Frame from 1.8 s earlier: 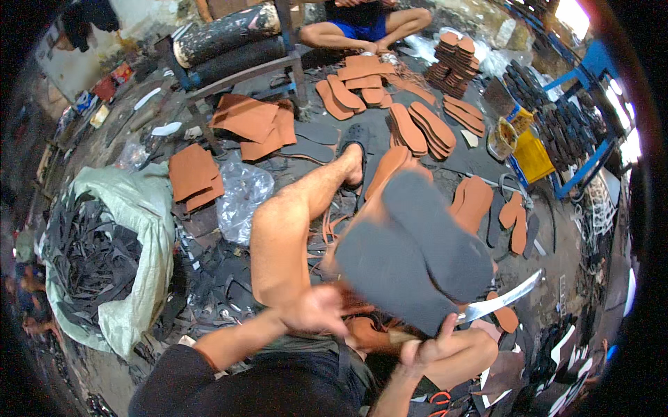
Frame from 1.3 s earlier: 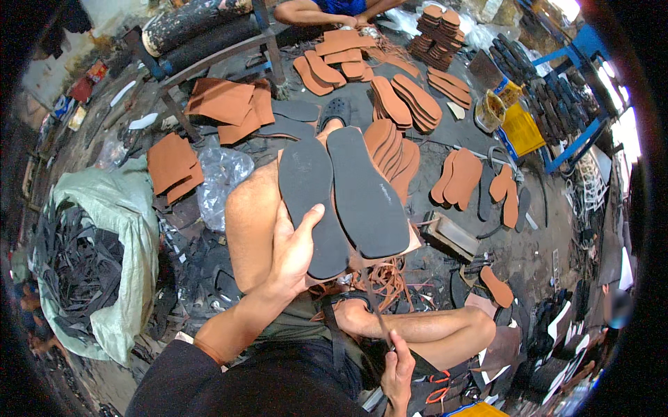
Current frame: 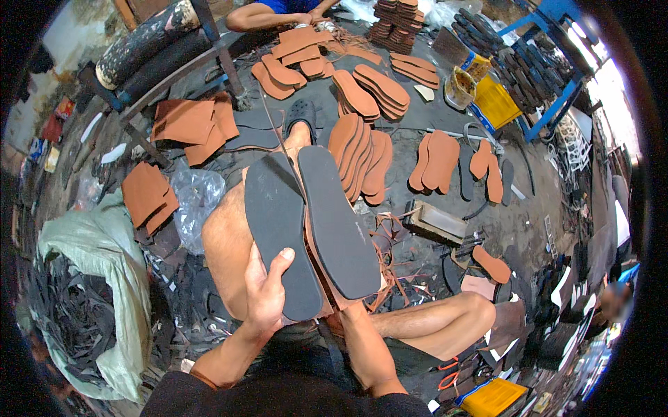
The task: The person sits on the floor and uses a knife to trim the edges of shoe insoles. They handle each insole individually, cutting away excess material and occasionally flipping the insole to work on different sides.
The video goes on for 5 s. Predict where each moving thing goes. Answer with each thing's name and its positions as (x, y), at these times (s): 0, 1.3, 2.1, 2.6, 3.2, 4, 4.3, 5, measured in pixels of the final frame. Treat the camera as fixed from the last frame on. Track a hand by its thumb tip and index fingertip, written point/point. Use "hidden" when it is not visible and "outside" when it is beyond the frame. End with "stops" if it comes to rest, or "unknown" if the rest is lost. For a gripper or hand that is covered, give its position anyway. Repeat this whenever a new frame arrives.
long curved knife: (294, 177) (271, 271) (452, 228) (428, 270) (355, 318) (266, 175) (264, 245) (271, 273)
gray and brown insole: (280, 235) (268, 317) (337, 339) (302, 234) (288, 250) (291, 271) (268, 321) (275, 327)
gray and brown insole: (338, 223) (381, 299) hidden hidden (360, 265) stops
left hand: (289, 251)/(279, 225) (280, 296)/(286, 273) (285, 338)/(325, 326) (307, 222)/(324, 218) (297, 243)/(302, 235) (308, 299)/(303, 271) (259, 261)/(273, 256) (285, 294)/(291, 277)
right hand: (315, 255)/(319, 234) (335, 283)/(323, 259) (413, 311)/(413, 272) (416, 331)/(419, 304) (389, 355)/(391, 337) (308, 236)/(311, 204) (312, 306)/(322, 270) (346, 292)/(326, 253)

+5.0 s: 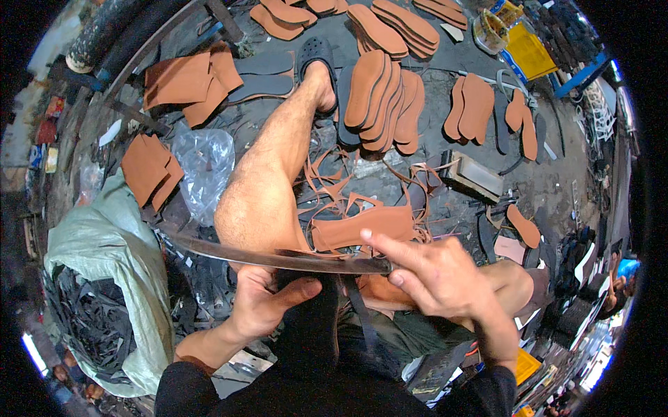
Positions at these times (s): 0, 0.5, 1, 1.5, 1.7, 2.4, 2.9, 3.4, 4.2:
long curved knife: (297, 262) (353, 223) (393, 253) (323, 233) (481, 201) (495, 226) (521, 194) (531, 139) (328, 252)
gray and brown insole: (308, 328) (331, 312) (324, 185) (306, 206) (305, 182) (431, 196) (480, 166) (484, 119) (484, 119)
gray and brown insole: (362, 227) (362, 227) (362, 227) (362, 227) (362, 227) (362, 227) (384, 203) (252, 273) (291, 309)
left hand: (317, 286)/(322, 262) (279, 289)/(327, 292) (368, 217)/(370, 202) (344, 281)/(342, 252) (343, 275)/(325, 230) (388, 217)/(376, 179) (363, 237)/(364, 197) (247, 285)/(200, 233) (272, 259)/(287, 240)
right hand: (392, 280)/(368, 233) (442, 240)/(408, 227) (405, 310)/(418, 292) (384, 293)/(382, 266) (454, 270)/(450, 233) (424, 263)/(434, 237) (491, 199)/(489, 188) (519, 153)/(516, 147) (383, 292)/(379, 271)

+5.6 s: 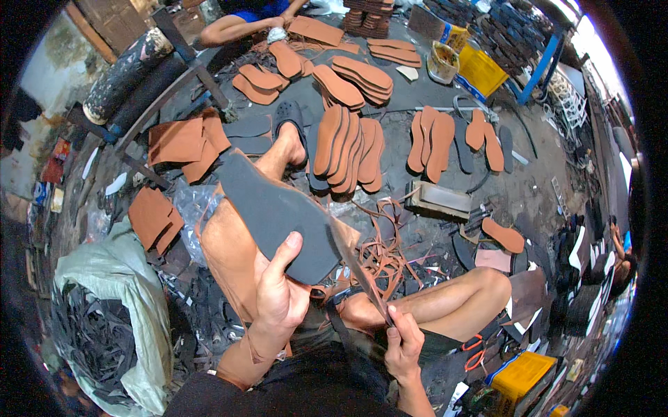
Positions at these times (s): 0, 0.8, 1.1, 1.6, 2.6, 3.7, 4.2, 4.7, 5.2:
long curved knife: (361, 275) (326, 280) (278, 229) (247, 182) (253, 271) (365, 283) (301, 275) (333, 302) (268, 195)
gray and brown insole: (280, 219) (270, 250) (277, 250) (298, 273) (259, 304) (296, 216) (282, 248) (276, 252) (279, 261)
left hand: (291, 234)/(292, 215) (275, 282)/(276, 257) (284, 284)/(285, 257) (294, 301)/(295, 272) (265, 280)/(273, 268) (308, 224)/(309, 206) (298, 290)/(299, 259) (286, 278)/(302, 282) (311, 309)/(300, 279)
right hand: (391, 325)/(392, 307) (371, 312)/(361, 292) (328, 269)/(321, 246) (300, 236)/(292, 203) (339, 287)/(314, 260) (379, 318)/(387, 299) (366, 322)/(363, 295) (375, 333)/(368, 312) (317, 241)/(309, 212)

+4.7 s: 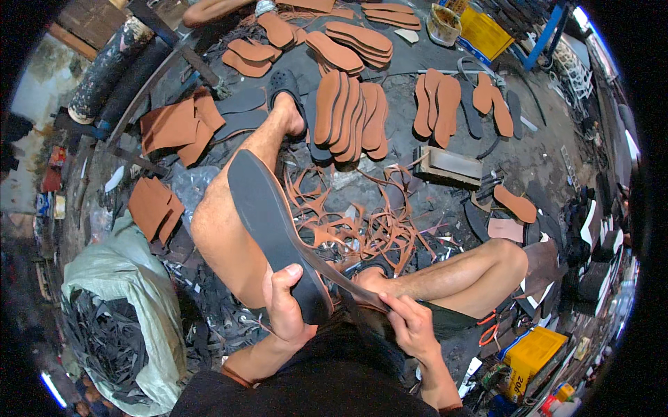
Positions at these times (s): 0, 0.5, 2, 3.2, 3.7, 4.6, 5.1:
long curved knife: (342, 281) (263, 171) (479, 105) (452, 80) (446, 175) (363, 254) (294, 204)
gray and brown insole: (277, 235) (281, 243) (453, 153) hidden hidden (457, 120) (457, 120)
gray and brown insole: (143, 206) (143, 206) (143, 206) (148, 171) (315, 163) (288, 212) (292, 226)
gray and brown insole: (158, 205) (158, 205) (158, 205) (224, 154) (366, 127) (333, 173) (337, 199)
left hand: (290, 262)/(308, 264) (319, 294)/(306, 260) (192, 193)/(187, 184) (132, 255)/(105, 212) (322, 204)/(290, 167) (304, 225)/(269, 203) (306, 251)/(266, 220)
right hand: (388, 313)/(380, 291) (322, 217)/(310, 186) (455, 131)/(455, 130) (417, 175)/(409, 148) (392, 247)/(395, 220) (389, 291)/(386, 269) (350, 262)/(354, 233)

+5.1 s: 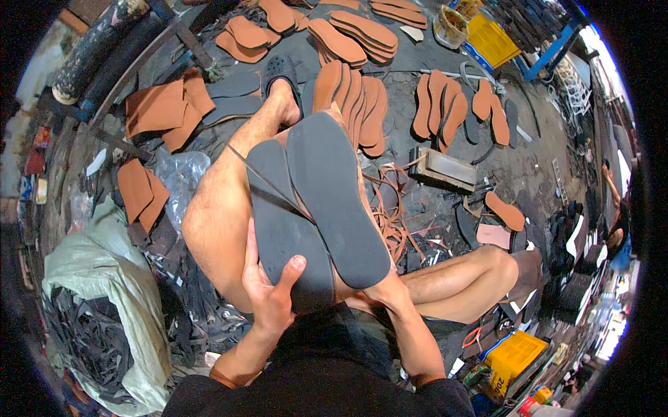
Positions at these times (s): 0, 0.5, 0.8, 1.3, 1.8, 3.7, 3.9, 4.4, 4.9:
long curved knife: (287, 200) (273, 141) (265, 122) (305, 260) (261, 240) (342, 282) (315, 260) (251, 141) (313, 280)
gray and brown insole: (287, 227) (290, 214) (327, 261) (246, 338) (235, 315) (292, 248) (304, 260) (287, 256) (217, 332)
gray and brown insole: (336, 200) (338, 175) (380, 199) (312, 274) (339, 262) (408, 285) stops
left hand: (303, 257)/(258, 218) (312, 247)/(265, 210) (304, 274)/(261, 219) (224, 234)/(249, 241) (251, 257)/(258, 242) (295, 242)/(309, 232) (313, 283)/(310, 253) (321, 307)/(311, 278) (220, 255)/(239, 243)
right hand: (343, 265)/(348, 234) (307, 227)/(321, 199) (323, 250)/(329, 220) (357, 307)/(350, 295) (362, 274)/(350, 255) (397, 327)/(399, 306) (368, 303)/(368, 278) (311, 196)/(303, 158) (361, 313)/(354, 294)

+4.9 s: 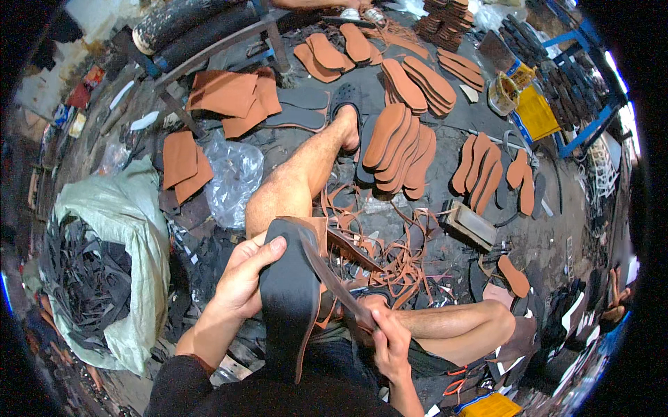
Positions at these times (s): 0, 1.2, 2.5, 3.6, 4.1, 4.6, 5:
long curved knife: (339, 290) (362, 229) (472, 256) (366, 300) (350, 234) (293, 232) (335, 302)
gray and brown insole: (289, 297) (337, 299) (433, 249) (485, 173) stops
gray and brown insole: (353, 250) (353, 250) (334, 224) (306, 249) (323, 254) (304, 289) (300, 310)
left hand: (279, 241)/(296, 236) (341, 294)/(350, 273) (338, 234)/(357, 212) (307, 242)/(312, 226) (325, 261)/(324, 240) (274, 222)/(286, 218) (300, 247)/(312, 243)
right hand: (374, 329)/(374, 309) (405, 249)/(381, 226) (432, 280)/(430, 275) (403, 340)/(401, 323) (372, 284)/(370, 262) (347, 291)/(348, 264) (363, 333)/(362, 316)

